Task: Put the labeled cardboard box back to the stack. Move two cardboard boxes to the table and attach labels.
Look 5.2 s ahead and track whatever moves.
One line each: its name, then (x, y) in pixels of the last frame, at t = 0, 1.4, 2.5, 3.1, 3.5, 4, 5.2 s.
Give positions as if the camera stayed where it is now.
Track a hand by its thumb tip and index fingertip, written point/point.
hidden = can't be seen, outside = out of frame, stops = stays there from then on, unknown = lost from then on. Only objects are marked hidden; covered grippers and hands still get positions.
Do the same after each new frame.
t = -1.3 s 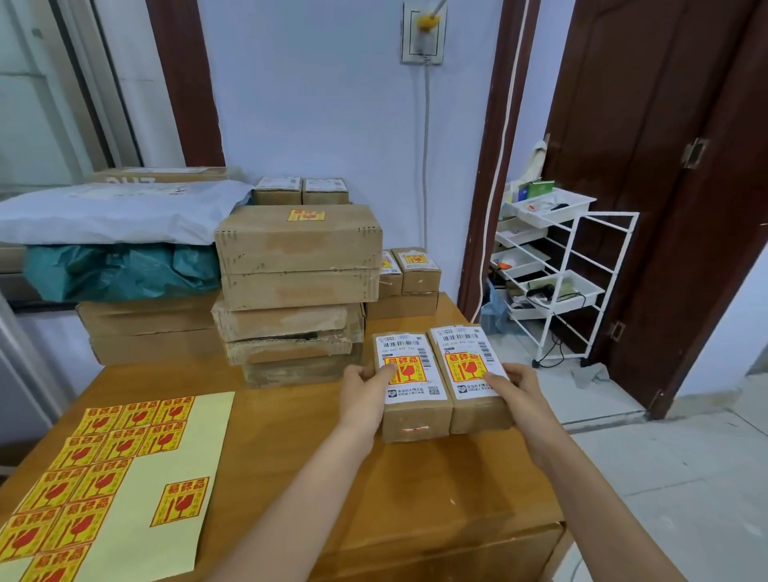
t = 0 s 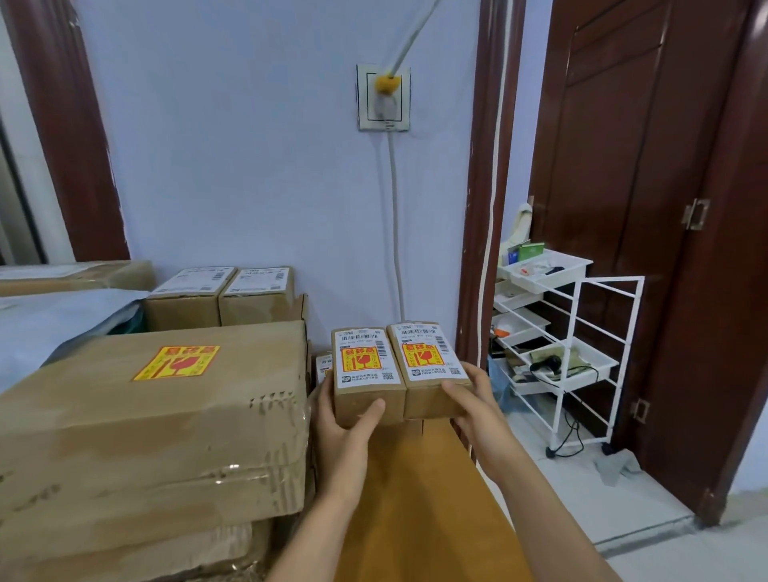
pair of small labeled cardboard boxes: (398, 372) (364, 365) stops
pair of flat cardboard boxes with fragile sticker: (156, 420) (156, 420) (156, 420) (164, 438) (181, 416) (314, 372) (421, 525)
left hand: (383, 403)/(342, 366) (361, 431)/(329, 398) outside/(80, 565) outside outside (161, 347)/(163, 343) (354, 505)/(334, 492)
right hand: (439, 382)/(448, 362) (435, 399)/(441, 386) (331, 536)/(335, 505) (242, 424)/(282, 374) (271, 378)/(310, 345) (431, 321)/(448, 333) (485, 502)/(494, 480)

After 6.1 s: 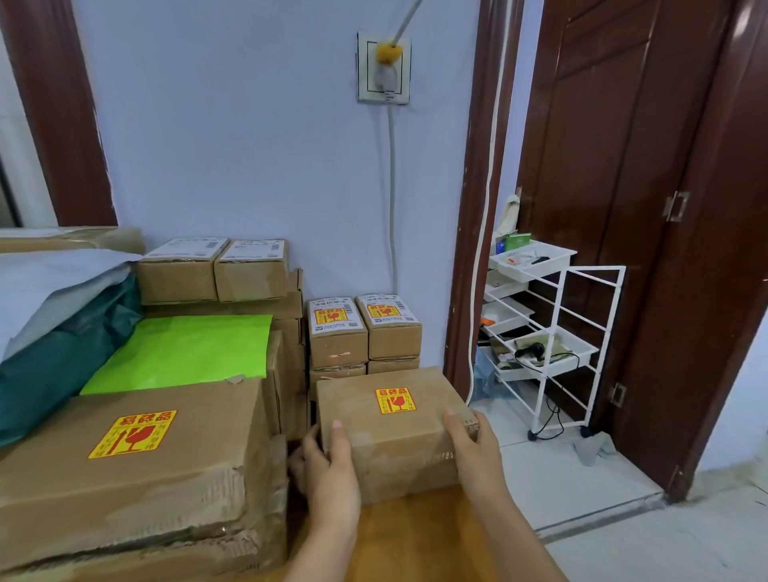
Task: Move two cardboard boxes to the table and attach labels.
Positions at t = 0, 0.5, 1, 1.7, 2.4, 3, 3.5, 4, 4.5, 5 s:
pair of flat cardboard boxes with fragile sticker: (396, 430) (392, 430) (390, 430) (396, 437) (396, 470) stops
pair of worn taped cardboard boxes with fragile sticker: (138, 480) (138, 480) (138, 480) (138, 480) (138, 480) (120, 498) (121, 504) (199, 503) (308, 447) (355, 395)
left hand: (332, 421)/(320, 421) (328, 421)/(312, 421) (326, 418)/(308, 423) (353, 421)/(344, 398) (101, 453)/(113, 417) (37, 461)/(31, 425) (43, 472)/(32, 443) (96, 470)/(75, 454) (226, 406)/(192, 384) (276, 358)/(252, 358)
right hand: (447, 408)/(453, 403) (442, 410)/(447, 405) (440, 408)/(446, 407) (441, 407)/(437, 383) (322, 410)/(317, 404) (224, 434)/(236, 430) (209, 442)/(230, 422) (296, 430)/(305, 423) (398, 394)/(395, 425) (422, 346)/(422, 333)

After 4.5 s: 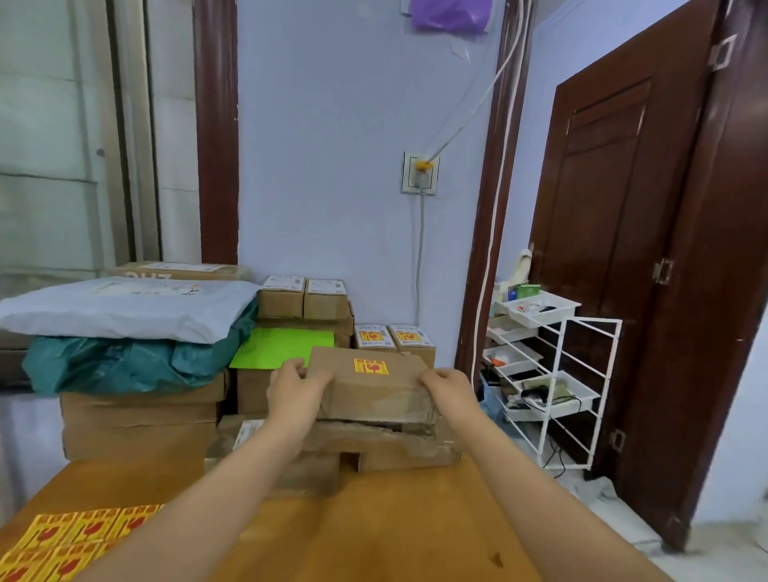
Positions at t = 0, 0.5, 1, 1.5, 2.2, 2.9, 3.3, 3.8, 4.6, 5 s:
pair of worn taped cardboard boxes with fragile sticker: (370, 396) (395, 375) (414, 369) (413, 374) (412, 373) (410, 380) stops
taped cardboard box with white shipping label: (274, 460) (274, 460) (274, 460) (274, 460) (274, 460) (274, 460) (264, 451) (255, 462) (277, 439) (349, 384)
left hand: (331, 369)/(305, 361) (351, 351)/(337, 350) (369, 341)/(362, 346) (376, 352)/(365, 355) (383, 353)/(363, 349) (241, 428)/(236, 419) (235, 445)/(226, 426) (215, 443)/(205, 426) (220, 422)/(216, 411) (288, 363)/(280, 351)
right hand: (419, 375)/(416, 390) (434, 351)/(434, 345) (452, 356)/(450, 345) (450, 354)/(446, 350) (451, 373)/(453, 378) (357, 443)/(349, 450) (320, 444)/(338, 422) (323, 452)/(341, 434) (359, 423)/(367, 402) (417, 359)/(420, 345)

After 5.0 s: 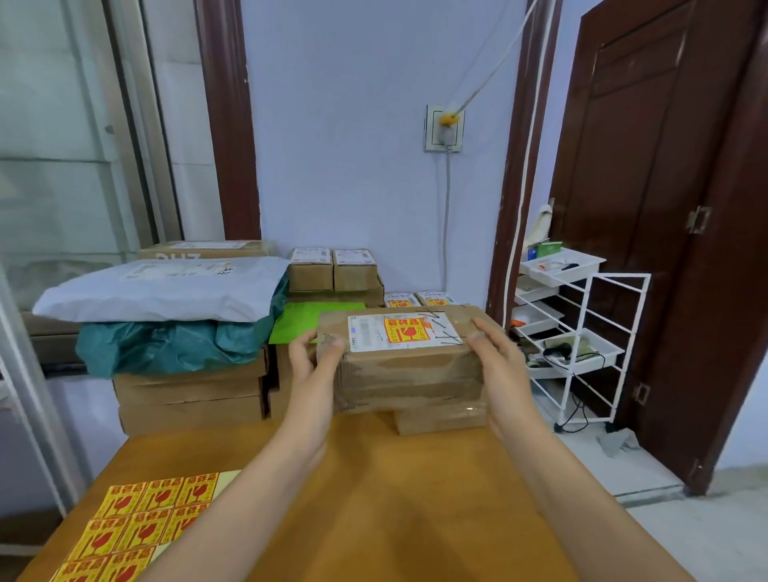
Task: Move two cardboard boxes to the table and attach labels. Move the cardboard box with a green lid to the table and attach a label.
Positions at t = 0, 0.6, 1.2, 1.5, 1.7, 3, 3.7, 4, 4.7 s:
pair of flat cardboard boxes with fragile sticker: (442, 418) (442, 418) (442, 418) (442, 418) (442, 418) (459, 401) stops
taped cardboard box with white shipping label: (403, 356) (456, 283) (451, 290) (452, 295) (452, 295) (457, 298) stops
cardboard box with green lid: (300, 328) (300, 328) (300, 328) (300, 328) (300, 328) (300, 328) (300, 328) (300, 328) (325, 339)
left hand: (336, 338)/(326, 326) (410, 264)/(390, 258) (410, 272)/(393, 270) (411, 278)/(394, 274) (413, 276)/(398, 271) (431, 385)/(407, 363) (356, 445)/(353, 426) (311, 390)/(293, 375) (307, 361)/(278, 346)
right hand: (465, 328)/(465, 312) (510, 263)/(510, 254) (498, 272)/(494, 270) (499, 280)/(492, 279) (502, 279)/(494, 277) (492, 388)/(507, 362) (426, 448)/(419, 439) (371, 395)/(381, 370) (355, 353)/(380, 335)

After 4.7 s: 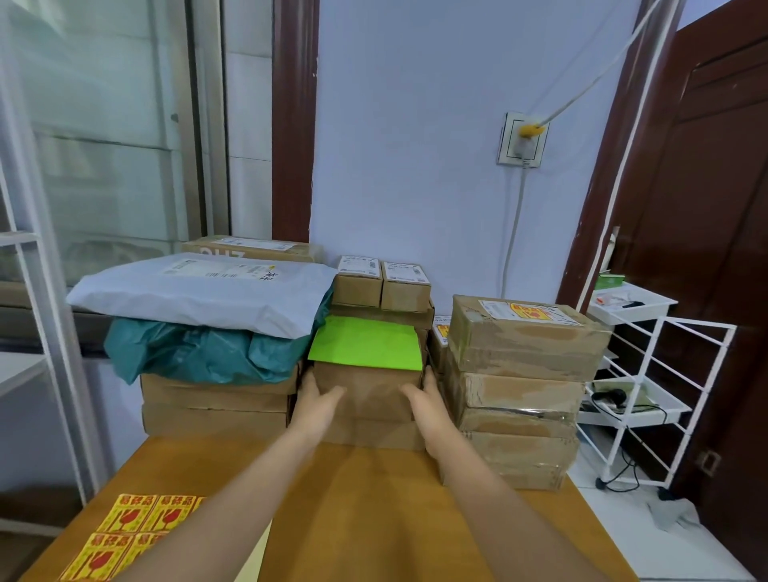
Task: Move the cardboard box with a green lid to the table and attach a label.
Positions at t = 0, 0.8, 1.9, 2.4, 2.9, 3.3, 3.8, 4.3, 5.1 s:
cardboard box with green lid: (366, 364) (383, 442) (378, 519) (378, 524) stops
left hand: (343, 385)/(313, 362) (334, 474)/(320, 445) (305, 541)/(301, 506) (304, 542)/(294, 507) (305, 558)/(287, 508) outside outside outside outside
right hand: (398, 383)/(426, 364) (442, 485)/(438, 446) (465, 543)/(444, 525) (474, 542)/(464, 529) outside outside outside outside outside

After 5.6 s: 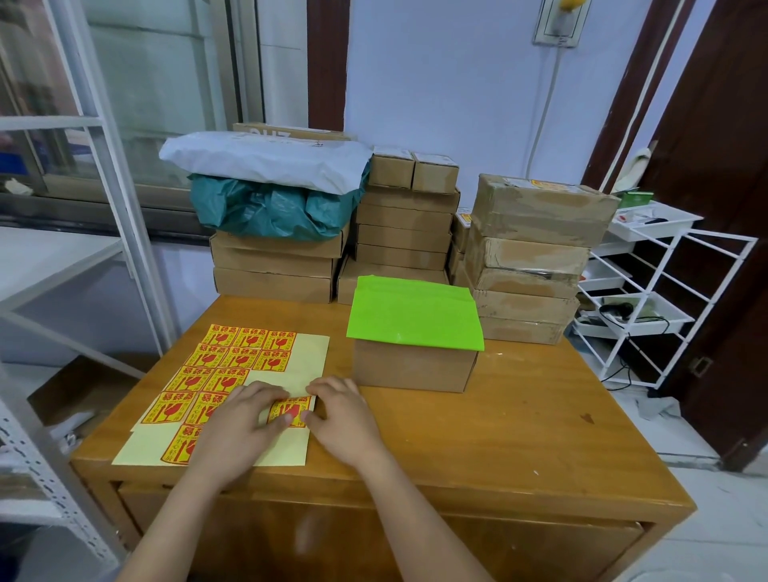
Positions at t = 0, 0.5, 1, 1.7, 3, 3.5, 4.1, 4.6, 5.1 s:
yellow and red fragile sticker: (272, 360) (272, 360) (272, 360) (280, 362) (266, 344) (328, 305) (411, 288) (422, 291) (417, 300)
left hand: (293, 404)/(292, 384) (288, 404)/(291, 390) (301, 411)/(302, 389) (260, 364)/(267, 348) (248, 343)/(260, 330) (303, 271)/(320, 288) (394, 285)/(395, 272) (414, 292)/(411, 275) (408, 305)/(401, 273)
right hand: (302, 403)/(306, 379) (307, 403)/(304, 392) (305, 404)/(302, 384) (277, 368)/(285, 345) (276, 337)/(280, 343) (349, 289)/(355, 296) (419, 290)/(426, 295) (431, 290)/(439, 296) (422, 301)/(434, 297)

